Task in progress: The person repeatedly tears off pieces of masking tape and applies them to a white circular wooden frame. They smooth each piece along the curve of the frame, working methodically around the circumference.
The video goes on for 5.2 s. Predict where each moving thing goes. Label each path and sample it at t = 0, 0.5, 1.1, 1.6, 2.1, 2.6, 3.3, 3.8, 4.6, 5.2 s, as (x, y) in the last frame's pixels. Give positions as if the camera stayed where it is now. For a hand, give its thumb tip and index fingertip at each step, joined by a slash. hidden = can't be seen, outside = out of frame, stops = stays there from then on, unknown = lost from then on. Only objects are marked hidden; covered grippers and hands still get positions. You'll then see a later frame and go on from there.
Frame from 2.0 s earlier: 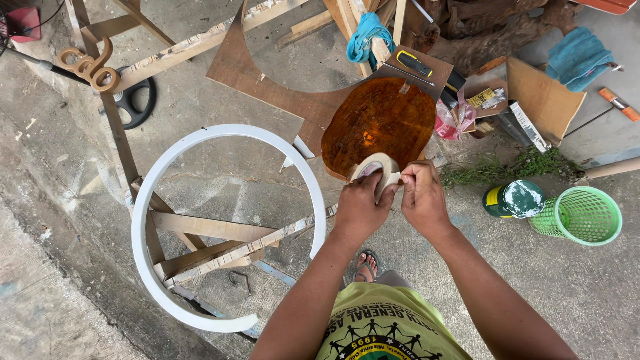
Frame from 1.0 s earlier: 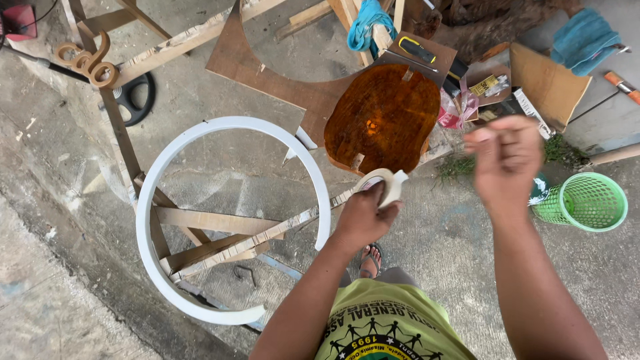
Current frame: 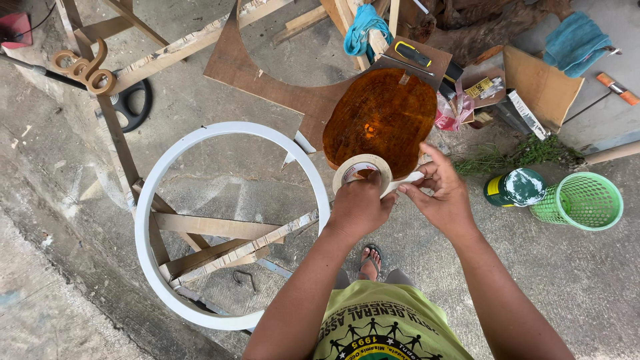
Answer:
roll of masking tape: (362, 174) (364, 171) (366, 171) (369, 171) (366, 169) (367, 169) (370, 173) (372, 168) (388, 157) (365, 147)
piece of masking tape: hidden hidden hidden hidden hidden hidden (422, 191) (418, 185) (432, 174) (447, 170)
left hand: (394, 197)/(377, 188) (394, 199)/(377, 177) (395, 199)/(380, 175) (400, 197)/(383, 175) (398, 196)/(381, 173) (399, 194)/(381, 171) (400, 192)/(385, 172) (402, 189)/(387, 164) (415, 177)/(402, 155) (384, 168)/(377, 147)
right hand: (402, 186)/(423, 146) (399, 185)/(408, 178) (400, 189)/(400, 181) (406, 189)/(405, 186) (405, 186)/(403, 179) (406, 187)/(402, 184) (409, 189)/(403, 182) (408, 184)/(403, 177) (424, 177)/(425, 168) (451, 171)/(451, 163)

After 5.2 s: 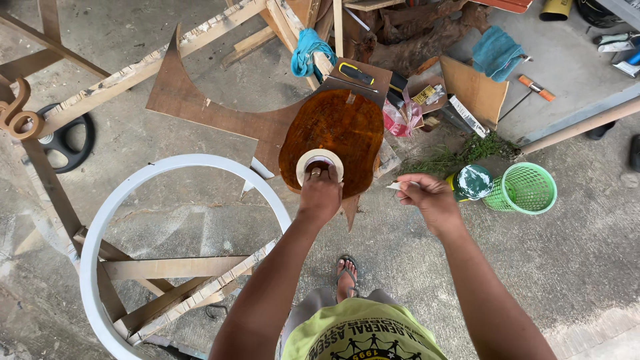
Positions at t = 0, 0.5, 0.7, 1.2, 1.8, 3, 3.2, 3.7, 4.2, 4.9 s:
piece of masking tape: (397, 186) (344, 208) (313, 223) (220, 300) outside outside stops
left hand: (340, 187)/(331, 168) (345, 215)/(337, 205) (307, 225)/(308, 222) (217, 305)/(215, 303) outside outside outside outside outside outside
right hand: (400, 186)/(399, 178) (351, 207)/(348, 199) (321, 222)/(316, 214) (230, 295)/(230, 289) outside outside outside outside outside outside

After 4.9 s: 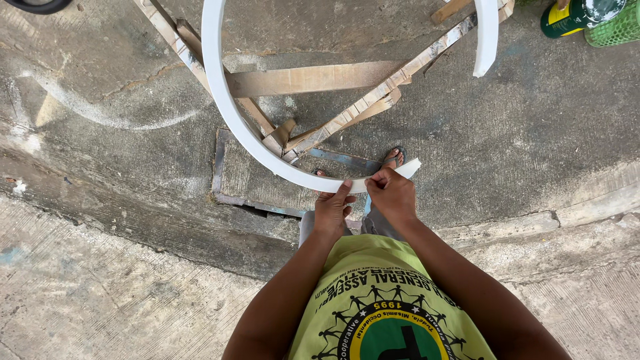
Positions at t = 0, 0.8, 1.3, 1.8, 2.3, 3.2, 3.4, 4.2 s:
left hand: (353, 180)/(348, 185) (361, 187)/(353, 187) (357, 186)/(352, 187) (353, 183)/(349, 187) (352, 188)/(347, 190) (455, 143)/(449, 137) (515, 88)/(506, 83) outside
right hand: (369, 182)/(371, 180) (364, 179)/(408, 173) (369, 177)/(403, 175) (373, 180)/(397, 178) (369, 181)/(391, 181) (507, 94)/(507, 87) (578, 16)/(580, 8) outside

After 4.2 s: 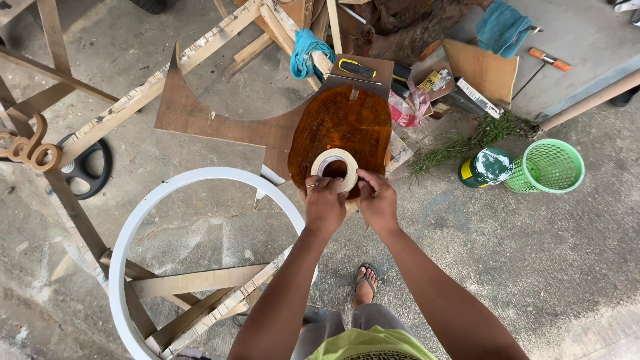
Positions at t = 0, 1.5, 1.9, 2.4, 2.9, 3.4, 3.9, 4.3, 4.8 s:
roll of masking tape: (334, 170) (358, 197) (346, 199) (345, 197) (348, 196) (345, 195) (342, 189) (340, 185) (344, 180)
left hand: (343, 196)/(341, 183) (381, 207)/(361, 202) (373, 222)/(359, 210) (370, 224)/(359, 209) (370, 224)/(362, 197) (377, 221)/(359, 196) (370, 209)/(355, 186) (369, 201)/(353, 182) (373, 198)/(356, 178)
right hand: (361, 184)/(358, 170) (403, 192)/(403, 194) (380, 207)/(410, 178) (373, 214)/(387, 203) (373, 215)/(379, 199) (374, 208)/(372, 201) (378, 200)/(374, 197) (379, 196)/(375, 193) (378, 192)/(375, 191)

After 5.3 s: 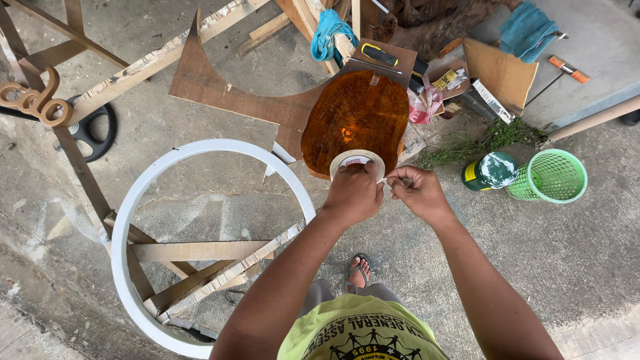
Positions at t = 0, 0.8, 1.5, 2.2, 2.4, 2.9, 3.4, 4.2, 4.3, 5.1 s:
roll of masking tape: (357, 166) (359, 168) (361, 170) (340, 144) (343, 146) (344, 152) stops
piece of masking tape: (398, 182) (404, 179) (400, 176) (427, 169) (423, 175) (376, 199) (305, 233) (153, 335) (150, 342) outside
left hand: (381, 188)/(369, 167) (384, 181)/(384, 178) (385, 177)/(385, 176) (364, 163)/(368, 131) (365, 169)/(366, 139) (366, 201)/(364, 200) (293, 239)/(292, 234) (145, 340)/(142, 341) (142, 346)/(141, 346) outside
right hand: (392, 184)/(388, 177) (393, 180)/(391, 177) (395, 176)/(391, 172) (429, 170)/(427, 162) (424, 179)/(421, 167) (378, 205)/(372, 191) (311, 238)/(303, 226) (161, 335)/(156, 326) (157, 343)/(153, 333) outside/(207, 351)

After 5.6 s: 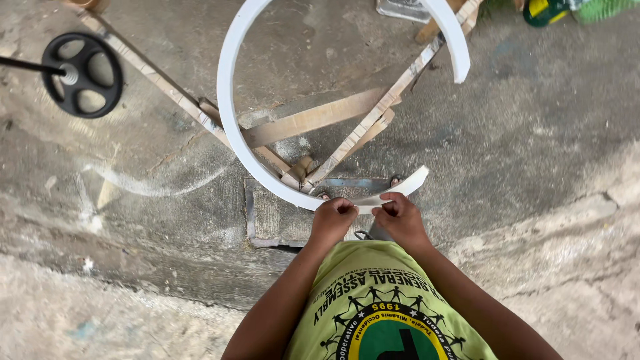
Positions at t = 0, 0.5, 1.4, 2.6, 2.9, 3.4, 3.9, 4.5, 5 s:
piece of masking tape: (366, 209) (357, 208) (353, 206) (355, 205) (354, 205) (350, 207) stops
left hand: (358, 211)/(356, 211) (349, 209)/(348, 210) (343, 208)/(342, 211) (344, 206)/(340, 211) (345, 207)/(340, 211) (339, 207)/(331, 214) (351, 215)/(340, 218) (351, 206)/(343, 211) (350, 205)/(343, 211)
right hand: (377, 212)/(379, 199) (371, 211)/(368, 206) (364, 207)/(364, 203) (362, 207)/(368, 200) (363, 207)/(368, 199) (363, 206)/(369, 200) (376, 213)/(395, 211) (349, 201)/(370, 205) (363, 198)/(372, 204)

